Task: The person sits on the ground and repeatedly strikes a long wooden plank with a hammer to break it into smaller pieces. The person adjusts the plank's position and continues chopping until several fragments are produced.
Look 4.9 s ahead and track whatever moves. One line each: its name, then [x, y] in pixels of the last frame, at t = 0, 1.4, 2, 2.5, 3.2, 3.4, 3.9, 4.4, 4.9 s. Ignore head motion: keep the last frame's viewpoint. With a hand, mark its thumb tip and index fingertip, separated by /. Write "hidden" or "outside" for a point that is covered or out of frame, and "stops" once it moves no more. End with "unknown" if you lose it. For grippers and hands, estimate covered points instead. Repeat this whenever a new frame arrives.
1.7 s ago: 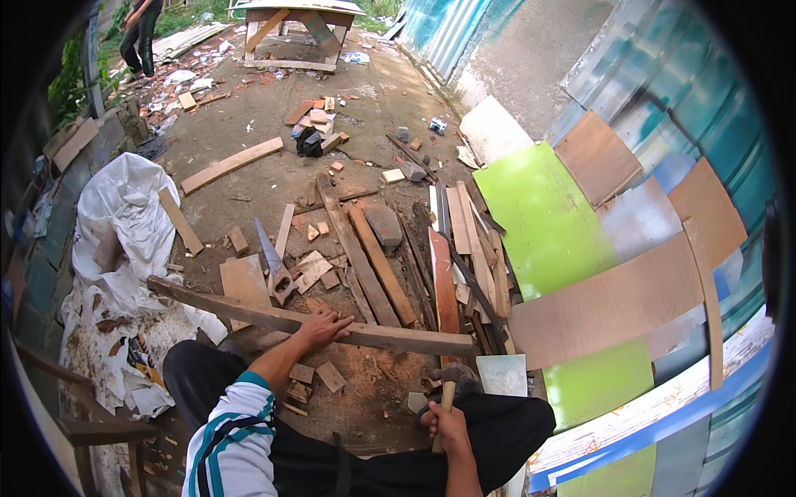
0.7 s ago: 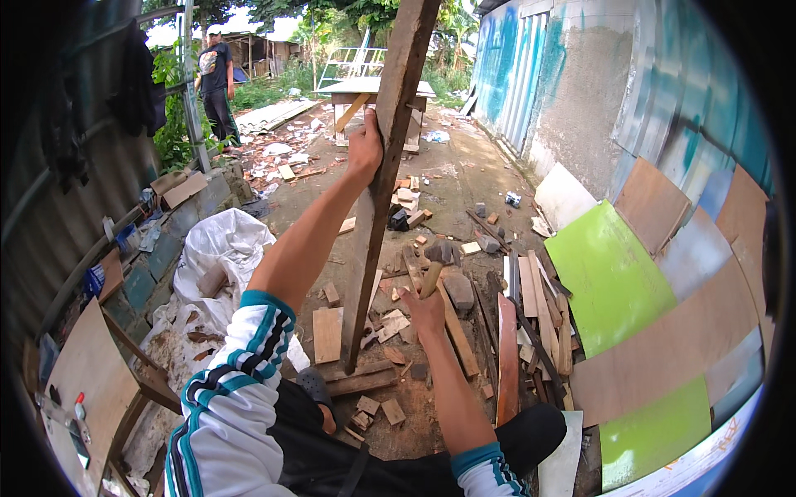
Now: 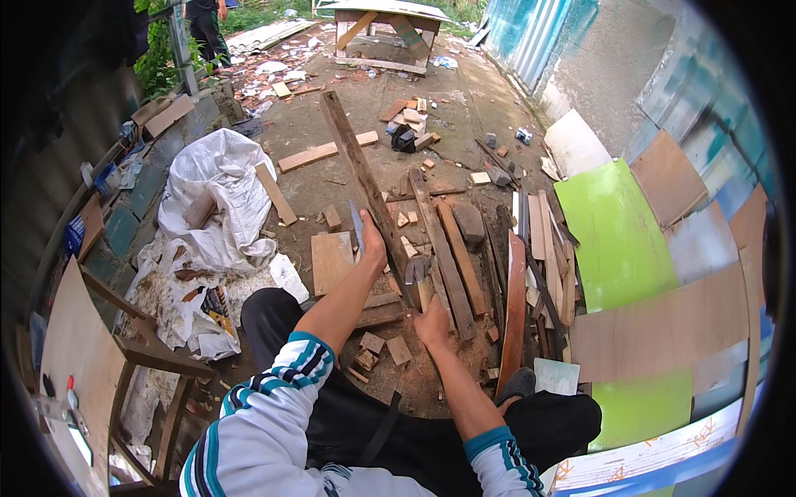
long wooden plank: [371, 199] [403, 314] stops
claw hammer with wooden handle: [424, 291] [437, 364] [432, 360] [431, 359] [425, 346] [427, 341] [432, 335] [455, 343] [460, 334]
small flat wood block: [399, 350] [399, 350] [399, 350] [402, 359] [376, 345] [377, 342] [392, 335] [414, 335] [409, 335]
left hand: [366, 209]/[382, 217] [411, 343]/[403, 340] [384, 356]/[376, 345] [405, 370]/[393, 345] [381, 347]/[360, 351] [378, 341]/[358, 346] [381, 331]/[369, 339] [406, 328]/[395, 335] [409, 337]/[391, 334]
right hand: [414, 311]/[430, 302] [429, 376]/[438, 380] [432, 372]/[436, 378] [433, 371]/[436, 378] [421, 343]/[428, 348] [420, 332]/[426, 341] [423, 330]/[426, 334] [461, 326]/[456, 339] [467, 300]/[465, 321]

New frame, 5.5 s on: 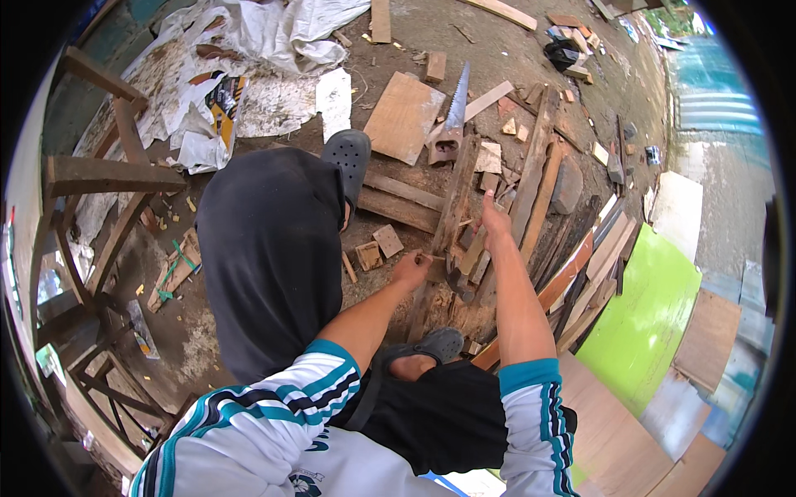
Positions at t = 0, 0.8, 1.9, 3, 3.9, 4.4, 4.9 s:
claw hammer with wooden handle: [471, 256] [471, 245] [468, 248] [463, 246] [463, 293] [501, 341] [517, 378]
left hand: [432, 257]/[420, 252] [435, 259]/[421, 253] [434, 266]/[420, 252] [430, 266]/[417, 252] [429, 262]/[420, 249] [429, 256]/[415, 244] [490, 258]/[488, 277]
right hand: [489, 188]/[486, 215] [470, 176]/[468, 200] [472, 181]/[472, 207] [472, 190]/[473, 205] [467, 280]/[461, 292] [550, 362]/[536, 372] [563, 410]/[546, 414]

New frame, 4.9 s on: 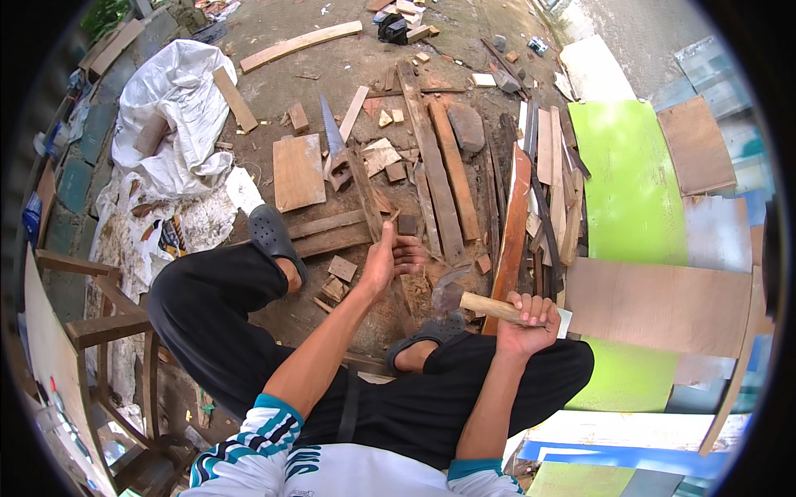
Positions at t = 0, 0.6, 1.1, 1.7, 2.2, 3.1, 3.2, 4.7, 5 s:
claw hammer with wooden handle: [488, 306] [469, 297] [454, 310] [452, 314] [455, 312] [456, 329] [456, 329] [504, 333] [504, 341]
small flat wood block: [396, 266] [394, 265] [394, 265] [394, 265] [390, 264] [345, 285] [347, 286] [370, 292] [370, 292]
left hand: [394, 225]/[413, 242] [392, 234]/[402, 245] [382, 227]/[391, 241] [392, 194]/[385, 193] [392, 265]/[364, 254] [342, 271]/[327, 282] [345, 274]/[329, 284] [378, 207]/[393, 213] [362, 154]/[388, 164]
right hand: [558, 307]/[545, 322] [536, 284]/[528, 303] [481, 278]/[483, 297] [472, 282]/[473, 300] [475, 282]/[477, 300] [479, 295]/[478, 314] [478, 296]/[476, 315] [529, 315]/[523, 332] [527, 322]/[520, 337]

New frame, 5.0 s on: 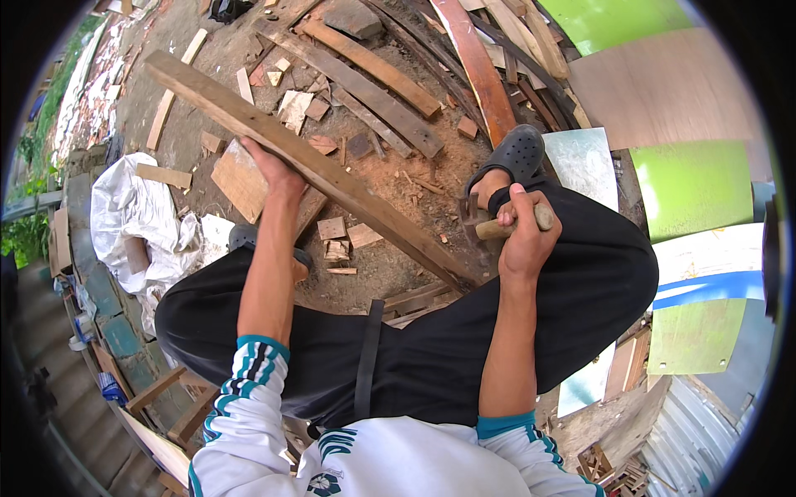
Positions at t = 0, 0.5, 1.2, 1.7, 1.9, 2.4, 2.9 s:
long wooden plank: [321, 174] [235, 193] [201, 207] [186, 197] [189, 200] [212, 203] [205, 203]
claw hammer with wooden handle: [498, 227] [474, 222] [394, 232] [368, 205] [367, 213] [436, 220] [389, 205]
left hand: [237, 144]/[274, 123] [83, 185]/[105, 161] [90, 206]/[115, 193] [94, 189]/[122, 188] [106, 175]/[121, 187] [115, 183]/[133, 197] [105, 184]/[125, 192]
right hand: [516, 185]/[517, 211] [470, 182]/[474, 206] [381, 196]/[391, 217] [350, 166]/[360, 185] [359, 178]/[371, 198] [472, 188]/[476, 202] [377, 183]/[390, 197]

